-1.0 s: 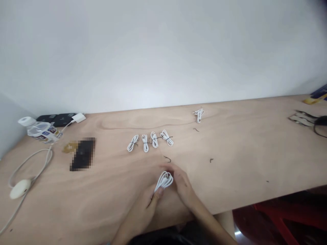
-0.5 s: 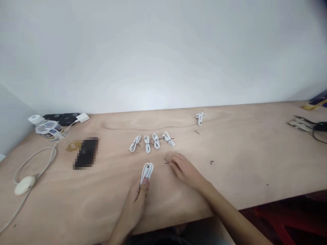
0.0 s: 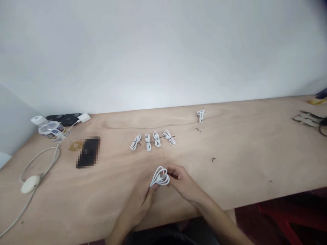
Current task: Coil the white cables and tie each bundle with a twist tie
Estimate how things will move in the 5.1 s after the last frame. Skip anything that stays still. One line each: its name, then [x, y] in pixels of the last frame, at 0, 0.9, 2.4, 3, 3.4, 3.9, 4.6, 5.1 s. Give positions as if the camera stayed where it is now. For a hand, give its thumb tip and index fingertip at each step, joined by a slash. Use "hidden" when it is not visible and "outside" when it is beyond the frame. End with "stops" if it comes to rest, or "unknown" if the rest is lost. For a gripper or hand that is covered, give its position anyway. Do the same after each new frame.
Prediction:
white cable: [159, 178] [156, 173] [160, 171] [162, 170] [167, 179] [167, 177] [167, 173] [168, 173]
black twist tie: [168, 174] [153, 183] [158, 178] [159, 178] [160, 184] [160, 185] [160, 178] [160, 177]
left hand: [157, 184]/[165, 179] [153, 178]/[161, 179] [153, 180]/[161, 183] [158, 180]/[160, 193] [159, 186]/[159, 200] [157, 184]/[162, 198] [161, 187]/[170, 178] [157, 186]/[161, 167]
right hand: [159, 176]/[158, 179] [156, 182]/[154, 179] [162, 174]/[158, 173] [162, 176]/[158, 172] [164, 186]/[160, 181] [163, 183]/[160, 178] [164, 178]/[160, 174] [163, 178]/[162, 175]

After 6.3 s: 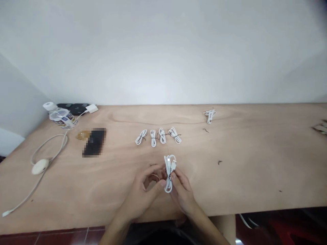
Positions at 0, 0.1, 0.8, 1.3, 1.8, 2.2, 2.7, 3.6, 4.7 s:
white cable: [170, 173] [169, 173] [165, 170] [165, 174] [164, 174] [166, 180] [167, 172] [168, 191] hidden
black twist tie: [169, 176] [168, 176] [165, 173] [164, 176] [162, 177] [166, 186] [164, 177] [166, 194] hidden
left hand: [168, 182]/[170, 167] [166, 178]/[169, 170] [161, 181]/[166, 174] [155, 182]/[164, 178] [159, 176]/[158, 185] [165, 186]/[164, 192] [157, 183]/[164, 180] [164, 192]/[163, 198] unknown
right hand: [171, 175]/[162, 171] [170, 174]/[161, 171] [166, 172]/[162, 176] [164, 172]/[164, 182] [165, 179]/[160, 179] [170, 187]/[163, 183] [169, 178]/[163, 174] [172, 190]/[165, 186] [161, 178]/[154, 175]

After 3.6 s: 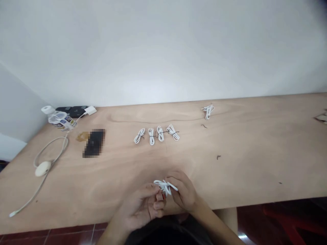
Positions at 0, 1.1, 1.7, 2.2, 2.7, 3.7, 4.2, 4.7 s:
white cable: [165, 186] hidden hidden [128, 137] stops
white cable: [139, 136] [139, 136] [141, 130] [156, 171] [152, 168] [155, 166] [159, 179] [155, 167]
black twist tie: [163, 190] hidden hidden [129, 139] stops
black twist tie: [141, 136] [141, 136] [143, 133] [160, 169] [155, 168] [160, 168] [163, 182] [159, 168]
right hand: [170, 186]/[163, 183] [159, 176]/[153, 173] [161, 174]/[155, 171] [169, 173]/[164, 171] [165, 170]/[163, 171] [165, 170]/[162, 171] [168, 180]/[165, 188] [165, 173]/[163, 176]

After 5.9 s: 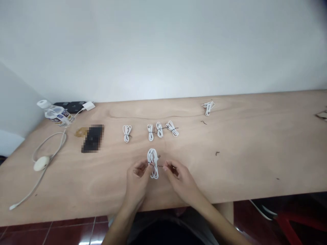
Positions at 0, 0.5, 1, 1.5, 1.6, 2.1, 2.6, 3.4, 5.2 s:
white cable: [153, 163] [156, 167] [167, 179] [149, 163] [150, 162] [161, 164] [154, 164] [155, 166] [173, 158]
black twist tie: [158, 166] [162, 165] [154, 161] [161, 151] stops
left hand: [155, 164]/[155, 160] [160, 169]/[153, 164] [167, 176]/[160, 179] [148, 170]/[148, 164] [150, 169]/[150, 163] [158, 166]/[159, 167] [149, 165]/[149, 162] [129, 165]/[129, 161] [75, 160]/[77, 156]
right hand: [164, 166]/[163, 170] [168, 167]/[166, 167] [163, 160]/[162, 161] [166, 154]/[162, 153] [161, 160]/[156, 157] [164, 158]/[161, 162] [170, 159]/[165, 158] [187, 157]/[184, 156] [267, 147]/[259, 142]

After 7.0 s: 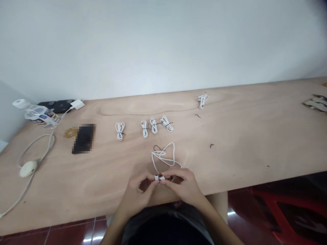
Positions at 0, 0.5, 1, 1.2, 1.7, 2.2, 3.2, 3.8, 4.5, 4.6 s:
white cable: [165, 157] [165, 157] [164, 162] [164, 162] [167, 165] [162, 171] [160, 168] [168, 165] [168, 182] [166, 183]
left hand: [157, 181]/[157, 185] [157, 182]/[160, 182] [135, 168]/[139, 166] [150, 172]/[146, 162] [154, 179]/[156, 170] [159, 176]/[157, 169] [153, 169]/[157, 159] [164, 173]/[164, 158] [165, 181]/[169, 192] [166, 181]/[168, 195]
right hand: [160, 182]/[159, 179] [162, 184]/[159, 182] [187, 164]/[185, 156] [186, 160]/[188, 154] [187, 151]/[185, 149] [166, 170]/[166, 161] [156, 163]/[153, 157] [166, 154]/[158, 160] [170, 166]/[169, 174] [169, 166]/[172, 178]

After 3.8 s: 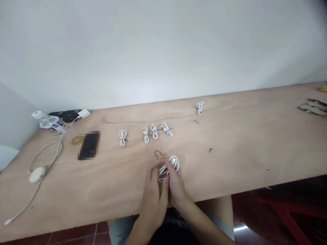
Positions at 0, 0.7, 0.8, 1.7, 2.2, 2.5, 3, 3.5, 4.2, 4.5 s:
white cable: [169, 169] [169, 185] [168, 186] [145, 161] [135, 159] [159, 168] [150, 160] [152, 159] [150, 158] [153, 159]
black twist tie: [159, 152] [159, 152] [159, 152] [155, 168] [158, 168] [152, 161] [156, 167] [158, 165] [154, 168] [150, 167]
left hand: [166, 177]/[165, 162] [166, 183]/[170, 195] [167, 184]/[170, 198] [146, 169]/[151, 171] [139, 166]/[143, 172] [157, 177]/[161, 172] [154, 166]/[156, 169] [156, 165]/[157, 169] [155, 162]/[157, 164] [156, 165]/[159, 170]
right hand: [166, 158]/[159, 164] [171, 170]/[170, 177] [170, 170]/[173, 182] [160, 168]/[161, 175] [165, 171]/[167, 176] [164, 168]/[163, 172] [162, 167]/[161, 172] [163, 168]/[161, 171] [159, 176]/[155, 174] [158, 175]/[156, 162]

